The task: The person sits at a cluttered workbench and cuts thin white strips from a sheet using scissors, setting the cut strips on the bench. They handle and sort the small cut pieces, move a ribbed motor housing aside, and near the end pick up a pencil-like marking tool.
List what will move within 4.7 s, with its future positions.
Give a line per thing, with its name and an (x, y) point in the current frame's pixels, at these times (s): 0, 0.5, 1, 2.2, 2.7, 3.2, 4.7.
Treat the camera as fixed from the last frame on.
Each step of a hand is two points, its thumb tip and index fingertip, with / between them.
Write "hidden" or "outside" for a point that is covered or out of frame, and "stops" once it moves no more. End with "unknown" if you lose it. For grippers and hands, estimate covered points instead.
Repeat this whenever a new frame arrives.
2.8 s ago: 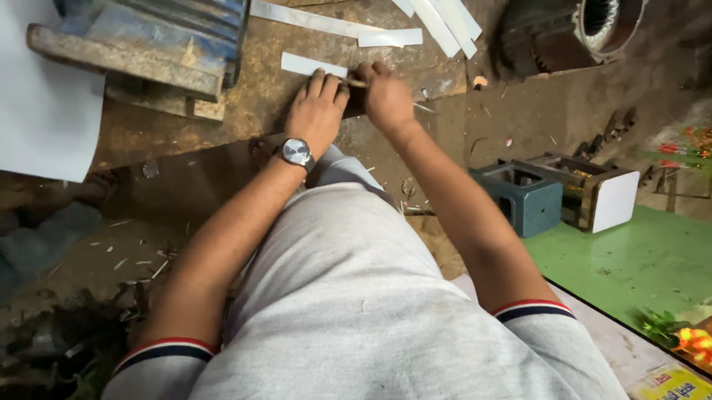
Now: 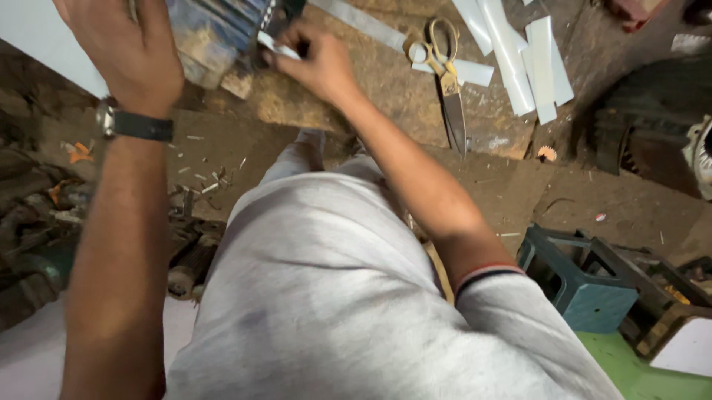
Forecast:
blue ribbed motor housing: hidden (221, 32) (176, 28) outside outside outside outside
short white insulation strip: (278, 46) (264, 41) hidden hidden hidden hidden hidden
right hand: (273, 53)/(280, 50) (269, 47)/(282, 45) (256, 39)/(282, 28) (456, 50)/(466, 47) (495, 52)/(522, 36) (502, 43)/(524, 32) outside

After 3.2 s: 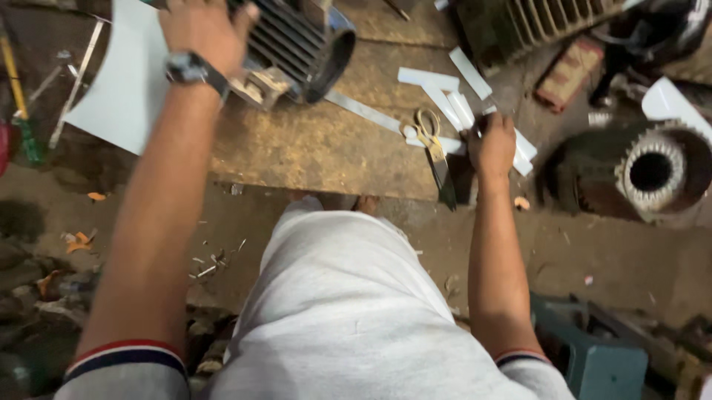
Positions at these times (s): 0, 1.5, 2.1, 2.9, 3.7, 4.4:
blue ribbed motor housing: (284, 47) (274, 57) (289, 58) (273, 66) stops
green-handled screwdriver with yellow shaft: (18, 94) (18, 94) (18, 94) (18, 94) (19, 104) (258, 184)
left hand: (253, 7)/outside (252, 114)/(251, 72) (262, 109)/(270, 79) (225, 109)/(205, 62) (9, 119)/outside (197, 204)/(195, 183)
right hand: (470, 130)/(484, 122) (349, 75)/(347, 52) (354, 95)/(356, 73) (381, 85)/(395, 58) (361, 83)/(377, 59) (234, 201)/(206, 174)

